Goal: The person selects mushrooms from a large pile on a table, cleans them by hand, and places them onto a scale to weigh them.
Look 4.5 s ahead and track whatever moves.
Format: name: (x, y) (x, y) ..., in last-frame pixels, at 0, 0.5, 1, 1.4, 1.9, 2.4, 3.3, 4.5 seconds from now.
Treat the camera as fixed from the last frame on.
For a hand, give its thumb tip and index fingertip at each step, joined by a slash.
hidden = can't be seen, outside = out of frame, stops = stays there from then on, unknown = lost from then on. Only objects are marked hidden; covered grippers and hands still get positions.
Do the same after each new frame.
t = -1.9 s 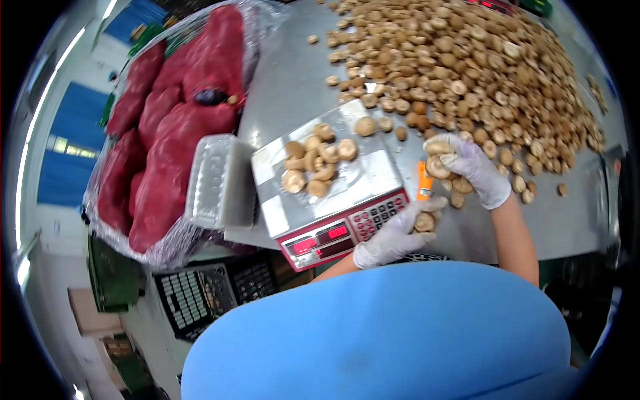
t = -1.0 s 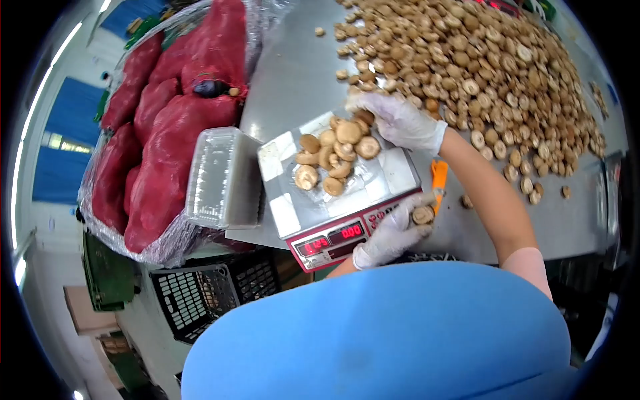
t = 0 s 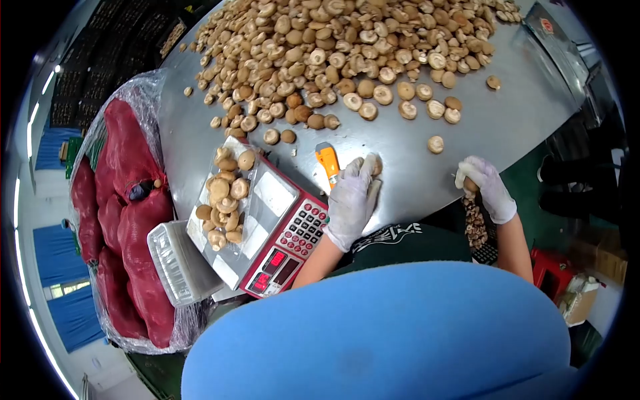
brown mushroom: (471, 183) (463, 155) (477, 182) hidden hidden hidden hidden hidden
brown mushroom: (375, 166) (412, 164) (449, 178) hidden hidden hidden hidden hidden
pale upturned mushroom: (436, 144) (436, 144) (436, 144) (444, 135) (432, 146) (431, 152) (430, 161) (422, 173)
brown mushroom with stem: (452, 116) (452, 116) (452, 116) (452, 116) (457, 119) (481, 125) (452, 163) hidden
left hand: (378, 183)/(374, 153) (424, 174)/(420, 149) (465, 196)/(465, 155) (437, 152)/(444, 127) (437, 160)/(421, 126) (469, 216)/(481, 190) (439, 169)/(438, 148) (434, 181)/(435, 164)
right hand: (459, 174)/(459, 180) (456, 152)/(451, 132) (463, 182)/(456, 158) (501, 181)/(494, 168) (455, 119)/(453, 101) (495, 131)/(474, 106) (452, 169)/(435, 125) (431, 108)/(431, 93)

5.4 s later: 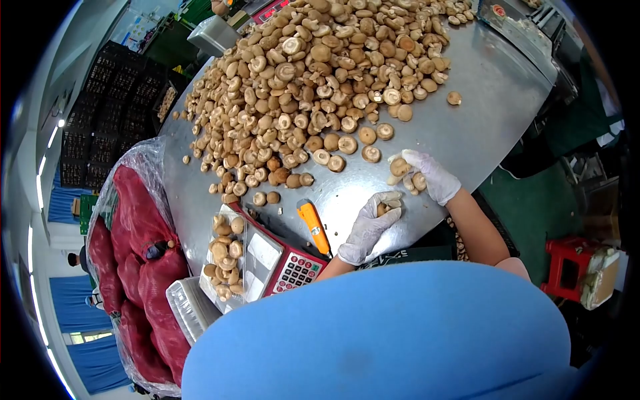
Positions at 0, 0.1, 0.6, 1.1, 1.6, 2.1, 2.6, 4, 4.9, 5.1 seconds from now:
pale upturned mushroom: (384, 208) (384, 208) (364, 185) (348, 200) (330, 218) hidden hidden hidden hidden hidden
brown mushroom with stem: (418, 181) (419, 184) (472, 227) hidden hidden hidden hidden hidden hidden hidden
handful of brown mushrooms: hidden hidden hidden (369, 154) (337, 202) (274, 280) (212, 270) hidden hidden hidden
round brown mushroom: (385, 131) (385, 131) (385, 131) (385, 131) (371, 161) (305, 219) (224, 235) hidden hidden hidden
left hand: (400, 212)/(400, 196) (399, 211)/(399, 196) (381, 181)/(381, 180) (371, 155)/(368, 138) (325, 200)/(333, 178) (293, 285)/(273, 260) (212, 270)/(200, 259) (210, 277)/(195, 266) (188, 299)/(174, 285) (199, 281)/(178, 266)
right hand: (404, 150)/(391, 162) (402, 156)/(392, 164) (462, 215)/(461, 221) (410, 151)/(403, 137) (373, 153)/(357, 150) (301, 231)/(292, 218) (224, 239)/(209, 226) (231, 285)/(205, 280) (221, 218)/(214, 208) (225, 214)/(218, 205)

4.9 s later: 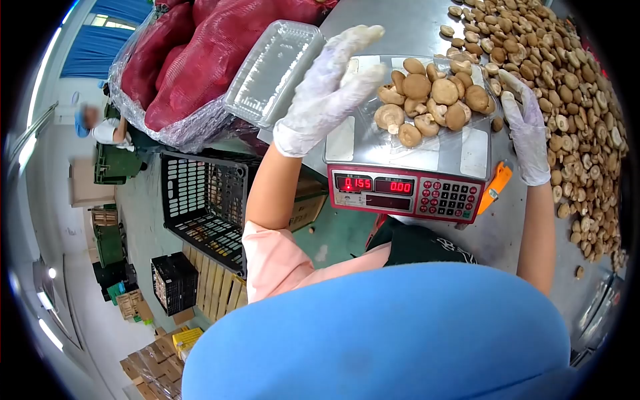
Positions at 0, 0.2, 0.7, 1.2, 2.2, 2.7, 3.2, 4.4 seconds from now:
small brown mushroom: hidden hidden hidden (510, 99) (560, 253) hidden hidden hidden
left hand: (380, 73)/(372, 34) (421, 83)/(419, 36) (442, 113)/(450, 79) (441, 111)/(454, 68) (431, 78)/(436, 73) (385, 107)/(381, 80) (403, 134)/(375, 79) (417, 144)/(406, 92)
right hand: (506, 93)/(503, 75) (507, 97)/(505, 79) (552, 120)/(554, 109) (509, 107)/(513, 92) (562, 253)/(566, 238) (537, 296)/(538, 288) (539, 264)/(541, 254) (543, 118)/(545, 105)

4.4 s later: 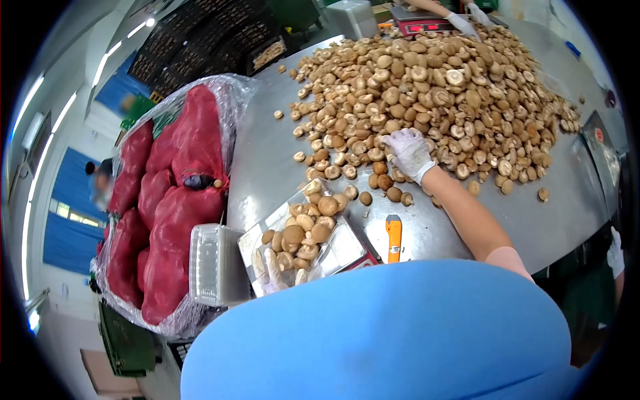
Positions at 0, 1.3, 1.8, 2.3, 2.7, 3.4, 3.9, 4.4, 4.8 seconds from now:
brown mushroom: (390, 150) (398, 263) hidden hidden hidden hidden hidden hidden hidden
bunch of dark brown mushrooms: (390, 190) (390, 190) (390, 190) (380, 179) (391, 202) (414, 245) hidden hidden hidden
round brown mushroom: hidden hidden hidden hidden (415, 200) (415, 200) (415, 200) (414, 212) (394, 220)
left hand: (295, 272)/(269, 248) (383, 283)/(378, 259) (378, 297)/(377, 283) (354, 305)/(350, 297) (361, 290)/(356, 275) (361, 272)/(348, 249) (321, 261)/(305, 239) (293, 281)/(272, 268) (283, 287)/(262, 278)
right hand: (394, 152)/(386, 142) (403, 258)/(394, 252) (467, 245)/(464, 238) (381, 185)/(376, 177) (389, 192)/(379, 199) (410, 233)/(403, 245) (468, 237)/(464, 226) (417, 225)/(407, 200) (406, 210)/(383, 217)

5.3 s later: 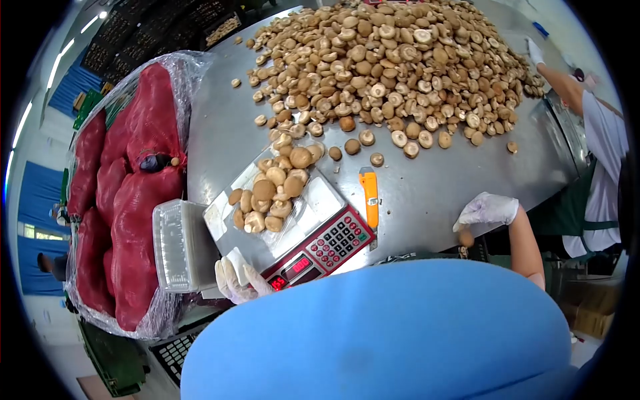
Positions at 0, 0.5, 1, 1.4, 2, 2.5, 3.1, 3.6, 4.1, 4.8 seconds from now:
brown mushroom with stem: (425, 139) (414, 131) (368, 168) (333, 193) (391, 204) hidden hidden hidden hidden hidden
large brown mushroom: hidden hidden hidden hidden hidden (446, 141) (417, 160) (374, 232) (324, 224) (259, 211)
left hand: (244, 263)/(222, 257) (246, 258)/(225, 251) (238, 267)/(219, 259) (237, 283)/(216, 277) (244, 269)/(225, 258) (285, 242)/(274, 226) (404, 195)/(408, 167) (381, 237)/(371, 211) (272, 210)/(250, 188) (258, 226)/(226, 211)
right hand: (462, 223)/(459, 225) (410, 130)/(406, 116) (376, 147)/(356, 162) (337, 169)/(320, 187) (389, 180)/(381, 201) (444, 158)/(441, 128) (425, 160)/(418, 158) (406, 198)/(397, 202) (403, 202)/(394, 201) (396, 142)/(395, 129)

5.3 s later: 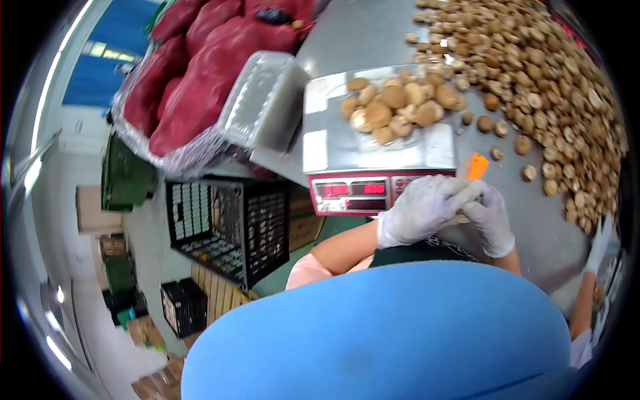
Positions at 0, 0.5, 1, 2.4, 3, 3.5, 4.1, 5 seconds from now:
clear plastic tray of mushrooms: (398, 105) (398, 105) (398, 105) (398, 105) (398, 108) (521, 221) (546, 273) (544, 273)
round brown mushroom: (501, 173) (451, 203) (335, 105) (366, 139) hidden hidden hidden hidden
left hand: (462, 219)/(476, 189) (455, 223)/(476, 186) (347, 108)/(326, 82) (297, 140)/(287, 125) (354, 125)/(350, 105) (486, 208)/(484, 169) (560, 238)/(574, 244) (556, 258)/(560, 242)
right hand: (460, 207)/(456, 198) (455, 196)/(452, 187) (494, 187)/(490, 197) (502, 107)/(497, 114) (463, 97)/(458, 96) (556, 252)/(552, 244) (548, 304)/(546, 298) (548, 303)/(547, 297)

